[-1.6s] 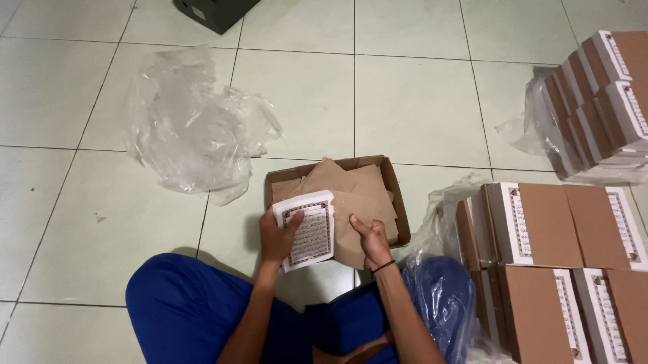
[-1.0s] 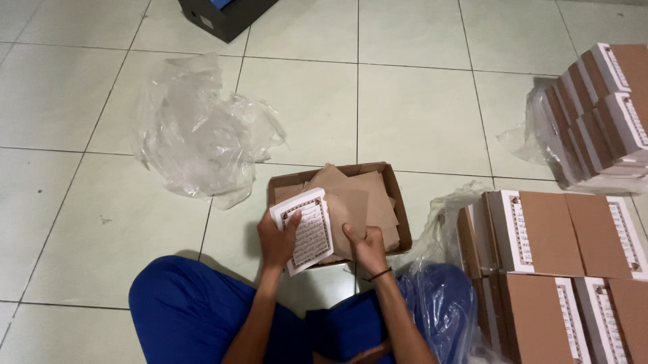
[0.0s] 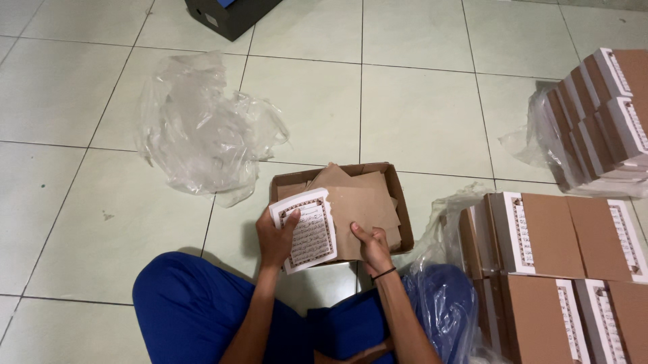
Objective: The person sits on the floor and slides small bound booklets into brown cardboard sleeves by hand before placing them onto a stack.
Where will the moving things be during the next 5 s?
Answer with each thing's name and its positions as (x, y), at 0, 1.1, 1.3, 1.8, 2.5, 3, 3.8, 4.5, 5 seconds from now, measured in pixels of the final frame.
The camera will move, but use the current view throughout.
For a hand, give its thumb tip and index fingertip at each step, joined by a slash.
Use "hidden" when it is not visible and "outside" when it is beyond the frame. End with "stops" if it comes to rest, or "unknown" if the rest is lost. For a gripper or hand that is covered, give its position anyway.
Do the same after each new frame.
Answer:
white booklet with ornate border: (305, 230) (299, 224) (301, 224) (307, 228) (310, 232) (319, 241) (303, 252) (296, 259) (334, 254)
brown paper cover sheet: (356, 221) (344, 199) (347, 203) (356, 210) (364, 211) (372, 226) (342, 245) (329, 232) (348, 252)
left hand: (299, 208)/(291, 215) (287, 203)/(278, 214) (289, 203)/(281, 212) (298, 209)/(289, 214) (298, 216)/(292, 217) (310, 224)/(305, 218) (257, 213)/(286, 224) (259, 250)/(277, 242) (302, 224)/(301, 196)
right hand: (353, 224)/(351, 231) (346, 228)/(344, 242) (346, 228)/(350, 242) (345, 227)/(360, 217) (351, 226)/(365, 217) (369, 237)/(381, 223) (342, 254)/(345, 232) (349, 234)/(330, 242) (363, 234)/(362, 207)

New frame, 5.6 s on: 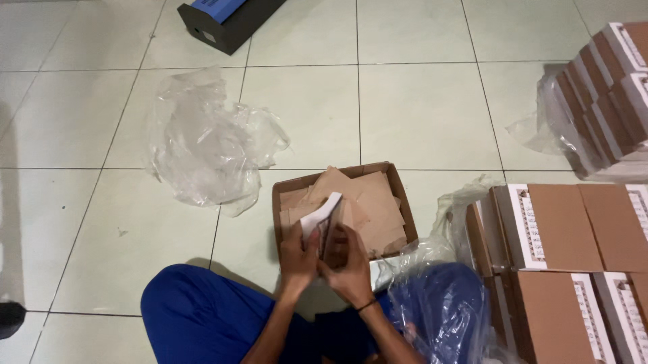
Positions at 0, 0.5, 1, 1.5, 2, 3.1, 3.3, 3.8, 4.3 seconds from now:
white booklet with ornate border: (321, 222) (328, 226) (329, 228) (321, 228) (327, 227) (315, 238) (313, 238) (286, 235) (271, 232)
brown paper cover sheet: (341, 227) (346, 233) (348, 235) (352, 239) (354, 239) (363, 241) (364, 240) (364, 237) (389, 227)
left hand: (310, 229)/(310, 230) (321, 228)/(317, 232) (323, 233)/(317, 231) (339, 240)/(313, 219) (328, 235)/(318, 232) (316, 225)/(302, 232) (315, 228)/(301, 234) (283, 220)/(270, 226) (255, 225)/(237, 225)
right hand: (313, 261)/(336, 224) (331, 253)/(351, 215) (339, 245)/(357, 216) (360, 224)/(366, 244) (343, 225)/(356, 232) (365, 217)/(367, 223) (365, 216)/(366, 222) (376, 214)/(377, 216) (401, 210)/(401, 212)

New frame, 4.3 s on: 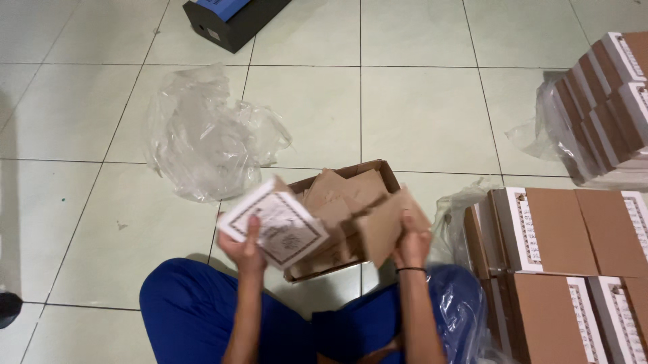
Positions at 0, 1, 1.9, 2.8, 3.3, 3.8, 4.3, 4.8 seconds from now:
white booklet with ornate border: (274, 224) (293, 235) (274, 251) (327, 264) (382, 251) (365, 267) (353, 283) (358, 283)
brown paper cover sheet: (390, 224) (359, 221) stops
left hand: (259, 217)/(241, 217) (270, 232)/(262, 236) (225, 251)/(217, 230) (287, 236)/(294, 238) (336, 240)/(323, 212) (326, 261)/(312, 241) (312, 290)/(301, 266) (319, 295)/(316, 276)
right hand: (403, 208)/(403, 210) (343, 244)/(346, 249) (347, 243)/(360, 246) (375, 289)/(384, 275) (440, 279)/(464, 260) (418, 290)/(440, 272) (407, 308)/(445, 294) (396, 301)/(413, 307)

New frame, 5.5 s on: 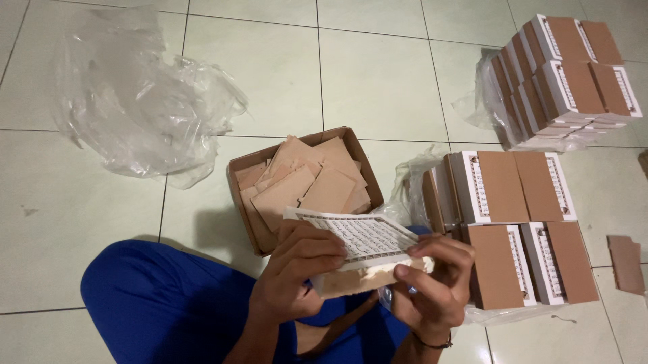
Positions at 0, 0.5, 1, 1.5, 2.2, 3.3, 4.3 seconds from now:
white booklet with ornate border: (359, 250) (358, 246) (371, 250) (361, 243) (371, 243) hidden hidden
white booklet with brown paper cover: (501, 266) (501, 266) (501, 266) (501, 266) (501, 266) (501, 266) (408, 272)
left hand: (330, 269)/(337, 262) (322, 258)/(339, 257) (333, 260)/(329, 239) (359, 246)/(356, 230) (352, 206)/(352, 206) (497, 361)/outside (395, 264)/(392, 253)
right hand: (396, 267)/(401, 265) (397, 257)/(396, 258) (394, 250)/(397, 238) (364, 252)/(379, 242) (380, 264)/(382, 249) unknown

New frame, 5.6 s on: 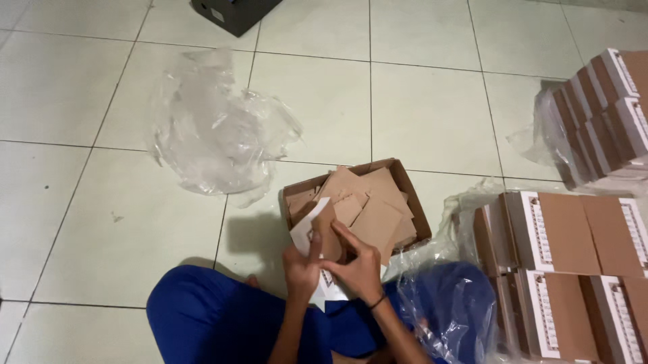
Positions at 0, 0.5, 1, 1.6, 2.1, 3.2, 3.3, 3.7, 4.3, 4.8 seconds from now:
white booklet with brown paper cover: (322, 246) (323, 240) (348, 258) (329, 246) (326, 254) (323, 256) (324, 256) (314, 252) (318, 255) (319, 251)
left hand: (318, 235)/(319, 235) (311, 232)/(311, 230) (352, 270)/(351, 247) (324, 248)/(320, 247) (329, 237)/(319, 230) (326, 241)/(316, 234) (327, 241)/(317, 232) (312, 236)/(306, 233) (316, 237)/(308, 236) (319, 238)/(309, 243)
right hand: (317, 264)/(335, 223) (320, 255)/(342, 217) (342, 268)/(373, 246) (361, 253)/(359, 230) (375, 227)/(370, 238) (372, 226)/(368, 233) (372, 225)/(368, 231) (354, 245)/(358, 249) (363, 232)/(362, 242) (367, 231)/(365, 237)

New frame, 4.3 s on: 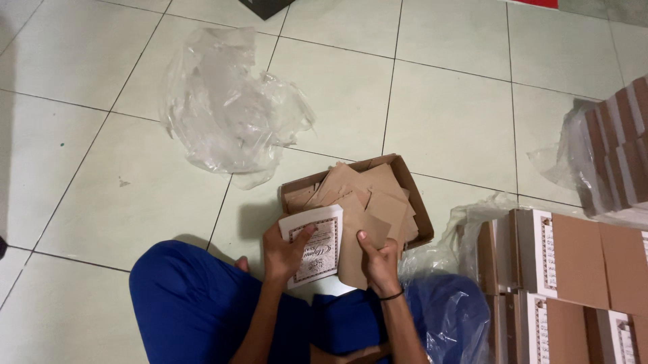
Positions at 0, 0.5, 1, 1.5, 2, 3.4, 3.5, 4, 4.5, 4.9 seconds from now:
white booklet with brown paper cover: (313, 246) (315, 242) (316, 240) (314, 243) (303, 229) (309, 234) (312, 234) (315, 234) (325, 233) (358, 240)
left hand: (312, 226)/(305, 224) (314, 227)/(303, 231) (316, 223)/(308, 234) (319, 226)/(308, 232) (294, 217)/(292, 215) (304, 217)/(300, 225) (307, 218)/(303, 225) (307, 224)/(304, 223) (315, 247)/(310, 232) (344, 244)/(311, 199)
right hand: (361, 227)/(359, 238) (365, 228)/(362, 233) (367, 225)/(366, 230) (363, 226)/(362, 231) (340, 237)/(349, 228) (357, 230)/(365, 221) (362, 229)/(371, 219) (373, 226)/(380, 216) (371, 218)/(366, 236) (417, 241)/(389, 222)

